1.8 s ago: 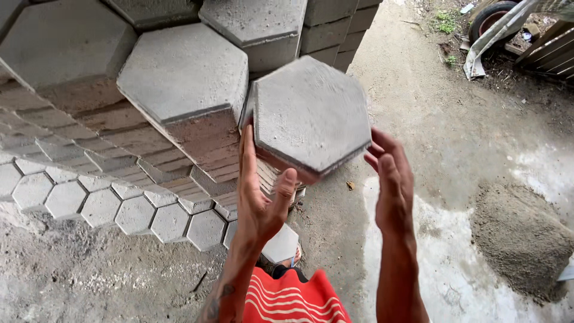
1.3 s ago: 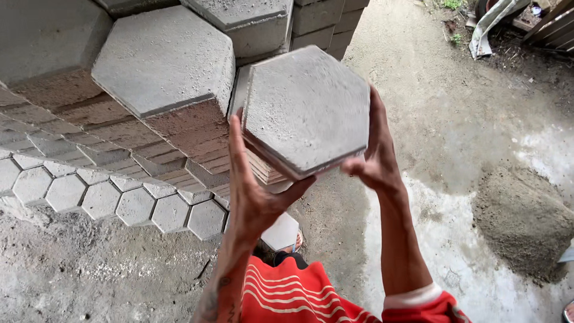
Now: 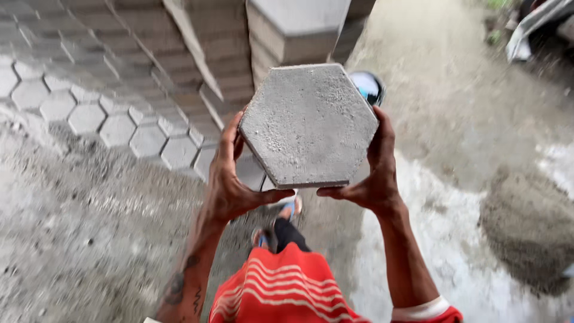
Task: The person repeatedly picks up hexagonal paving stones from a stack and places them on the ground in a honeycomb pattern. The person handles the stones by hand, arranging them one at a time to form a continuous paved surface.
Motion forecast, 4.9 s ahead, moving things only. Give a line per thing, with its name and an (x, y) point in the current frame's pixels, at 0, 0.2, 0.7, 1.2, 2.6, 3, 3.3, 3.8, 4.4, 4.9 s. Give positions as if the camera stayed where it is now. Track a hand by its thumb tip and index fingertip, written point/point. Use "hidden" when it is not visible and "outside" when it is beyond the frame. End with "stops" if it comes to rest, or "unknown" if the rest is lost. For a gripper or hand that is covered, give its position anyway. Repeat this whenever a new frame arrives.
grey hexagonal paving stone: (309, 126) (289, 175) (278, 185) (278, 178) (283, 172) stops
grey hexagonal paving stone: (298, 14) (298, 14) (298, 14) (298, 14) (298, 14) (298, 14) (298, 14) (301, 15) (303, 38) (302, 38)
left hand: (291, 194)/(238, 115) (278, 228)/(243, 166) (275, 211)/(258, 187) (273, 197)/(259, 176) (276, 192)/(267, 185) (271, 166)/(265, 152) (284, 93)/(268, 68) (323, 60)/(277, 30) (310, 65)/(247, 20) (314, 68)/(255, 15)
right hand: (320, 194)/(375, 109) (300, 226)/(335, 161) (285, 210)/(299, 182) (283, 197)/(296, 173) (283, 192)/(294, 178) (299, 163)/(302, 153) (356, 64)/(350, 55) outside (333, 59)/outside (331, 78)/outside

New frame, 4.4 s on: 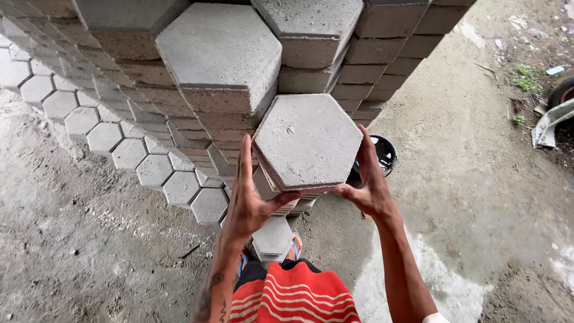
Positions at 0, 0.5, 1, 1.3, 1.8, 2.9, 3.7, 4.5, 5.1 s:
grey hexagonal paving stone: (308, 142) (308, 139) (307, 141) (307, 140) (296, 195) (269, 246) (273, 237) stops
left hand: (300, 199)/(246, 137) (305, 200)/(254, 132) (305, 201)/(254, 132) (305, 201)/(255, 127) (282, 274)/(232, 192) (261, 271)/(245, 242) (262, 257)/(251, 228) (267, 266)/(247, 240) (246, 287)/(250, 276)
right hand: (327, 195)/(359, 125) (327, 199)/(363, 124) (327, 197)/(362, 122) (328, 196)/(359, 120) (310, 266)/(354, 182) (273, 276)/(289, 245) (278, 258)/(292, 233) (276, 261)/(295, 239) (299, 278)/(307, 263)

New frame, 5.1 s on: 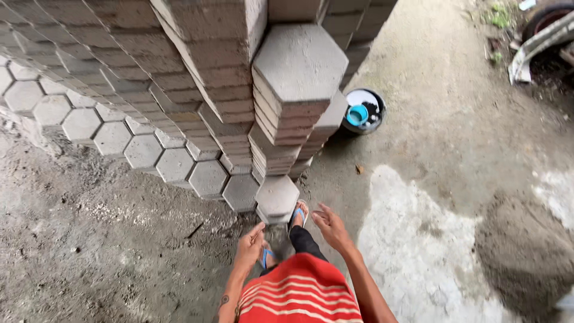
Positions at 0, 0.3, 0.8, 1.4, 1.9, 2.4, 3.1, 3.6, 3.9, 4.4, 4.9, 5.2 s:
grey hexagonal paving stone: (300, 64) (300, 64) (309, 52) (319, 68) (302, 99) (188, 285) outside (276, 261) (286, 218) (279, 190) (281, 186) (281, 185)
left hand: (262, 233)/(264, 224) (285, 150)/(270, 131) (335, 113)/(277, 88) (337, 122)/(267, 85) (318, 150)/(254, 112) (217, 307)/(169, 316) outside (277, 267)/(249, 261) (288, 236)/(264, 217) (272, 217)/(257, 191) (271, 214)/(259, 185) (278, 210)/(260, 184)
right hand: (313, 216)/(317, 204) (356, 118)/(347, 111) (363, 57)/(353, 43) (353, 118)/(362, 38) (341, 140)/(333, 68) (219, 282)/(201, 242) outside/(213, 309) (282, 264)/(292, 252) (297, 236)/(309, 214) (287, 219)/(302, 191) (288, 213)/(303, 185) (288, 213)/(304, 185)

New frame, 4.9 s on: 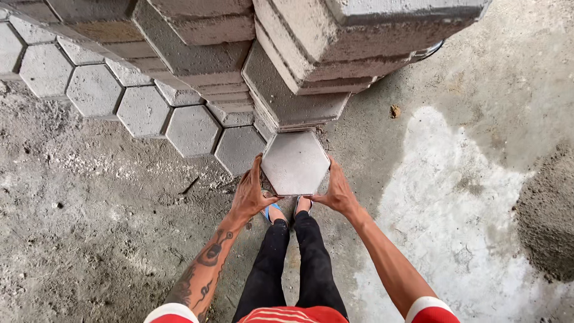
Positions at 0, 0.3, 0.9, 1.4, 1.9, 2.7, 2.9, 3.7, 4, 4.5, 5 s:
grey hexagonal paving stone: (295, 163) (297, 165) (289, 180) (290, 184) (291, 168) (294, 164) (296, 163) (303, 167) stops
grey hexagonal paving stone: (404, 9) (404, 9) (404, 9) (404, 9) (404, 9) (404, 9) (404, 9) (404, 9) (404, 9) outside outside
left hand: (279, 200)/(260, 157) (291, 202)/(261, 157) (270, 212)/(263, 197) (271, 165)/(269, 160) (274, 187)/(273, 181) (291, 200)/(279, 163) (290, 197)/(278, 167) (285, 226)/(279, 212) (296, 191)/(276, 150) outside (500, 66)/outside
right hand: (305, 198)/(329, 155) (306, 202)/(332, 157) (298, 168)/(312, 156) (296, 187)/(303, 195) (301, 153)/(320, 159) (306, 199)/(318, 154) (307, 196)/(318, 151) (324, 217)/(336, 184) (414, 137)/(421, 103) unknown

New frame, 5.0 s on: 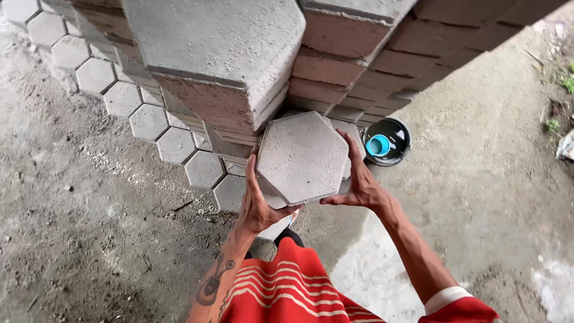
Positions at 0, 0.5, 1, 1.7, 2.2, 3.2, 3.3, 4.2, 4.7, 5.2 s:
grey hexagonal paving stone: (302, 158) (283, 184) (133, 288) outside (248, 278) (271, 216) stops
cracked grey hexagonal paving stone: hidden (307, 145) (307, 145) (307, 145) (307, 145) (307, 145) (307, 145) (307, 145) (307, 145) (306, 159)
left hand: (304, 208)/(252, 154) (271, 247)/(221, 191) outside outside (232, 305)/(218, 270) (253, 240)/(245, 206) (253, 239)/(245, 206) (244, 239)/(235, 222) (257, 205)/(259, 189) (287, 192)/(267, 157)
right hand: (320, 204)/(348, 133) (299, 235)/(317, 160) outside/(106, 271) outside/(138, 309) (245, 304)/(269, 275) (269, 244)/(294, 218) (269, 243)/(294, 217) (277, 249)/(306, 229) (339, 196)/(344, 183) (326, 193)/(340, 171)

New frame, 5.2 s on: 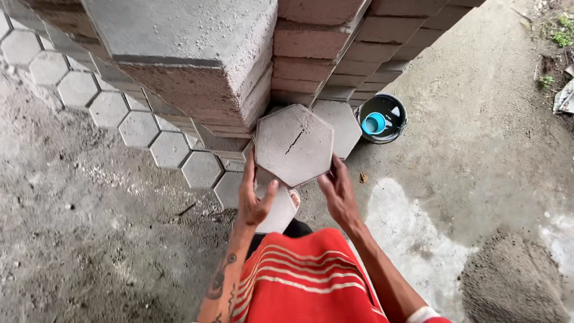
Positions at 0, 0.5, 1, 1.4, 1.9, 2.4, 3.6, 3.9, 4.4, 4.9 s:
cracked grey hexagonal paving stone: (294, 145) (294, 147) (270, 180) (160, 272) outside outside (270, 211) stops
left hand: (277, 181)/(251, 147) (298, 194)/(248, 149) (273, 231)/(222, 181) (178, 311)/(124, 296) outside outside (258, 237)/(244, 199) (259, 239)/(245, 199) (256, 234)/(245, 198) (256, 246)/(241, 198)
right hand: (317, 177)/(330, 152) (320, 186)/(332, 123) (301, 220)/(310, 151) (195, 292)/(177, 229) outside outside/(176, 290) (277, 240)/(301, 207) stops

